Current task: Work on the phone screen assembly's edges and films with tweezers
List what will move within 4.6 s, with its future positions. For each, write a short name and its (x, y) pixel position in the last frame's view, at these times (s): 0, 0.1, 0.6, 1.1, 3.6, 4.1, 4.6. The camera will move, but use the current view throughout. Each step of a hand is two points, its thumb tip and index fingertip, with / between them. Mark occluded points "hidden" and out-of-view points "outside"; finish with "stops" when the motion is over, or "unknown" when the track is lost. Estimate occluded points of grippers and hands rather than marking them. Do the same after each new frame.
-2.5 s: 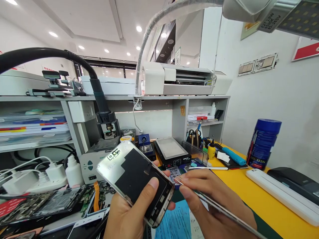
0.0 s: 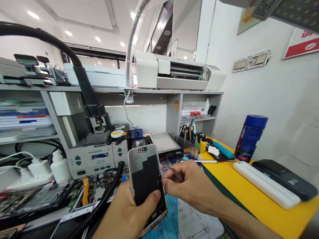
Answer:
phone screen assembly: (147, 185) (148, 186) (149, 183) (136, 178) (123, 182) stops
metal tweezers: (176, 175) (176, 178) (174, 182) (181, 162) (151, 217) (149, 218) (147, 218)
left hand: (164, 187)/(160, 194) (166, 187)/(163, 196) (169, 190)/(163, 197) (149, 174)/(151, 170) (120, 163)/(135, 164) stops
right hand: (166, 185)/(167, 192) (167, 187)/(168, 191) (168, 187)/(166, 191) (177, 147)/(174, 168) (158, 224)/(148, 230) unknown

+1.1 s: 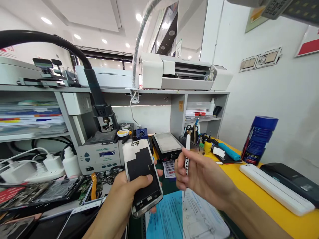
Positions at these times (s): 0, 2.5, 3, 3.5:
phone screen assembly: (143, 176) (130, 179) stops
metal tweezers: (187, 162) (157, 213) (155, 214) (153, 214)
left hand: (155, 172)/(157, 168) (127, 161)/(141, 162) stops
right hand: (183, 147)/(179, 167) (165, 221)/(155, 225) unknown

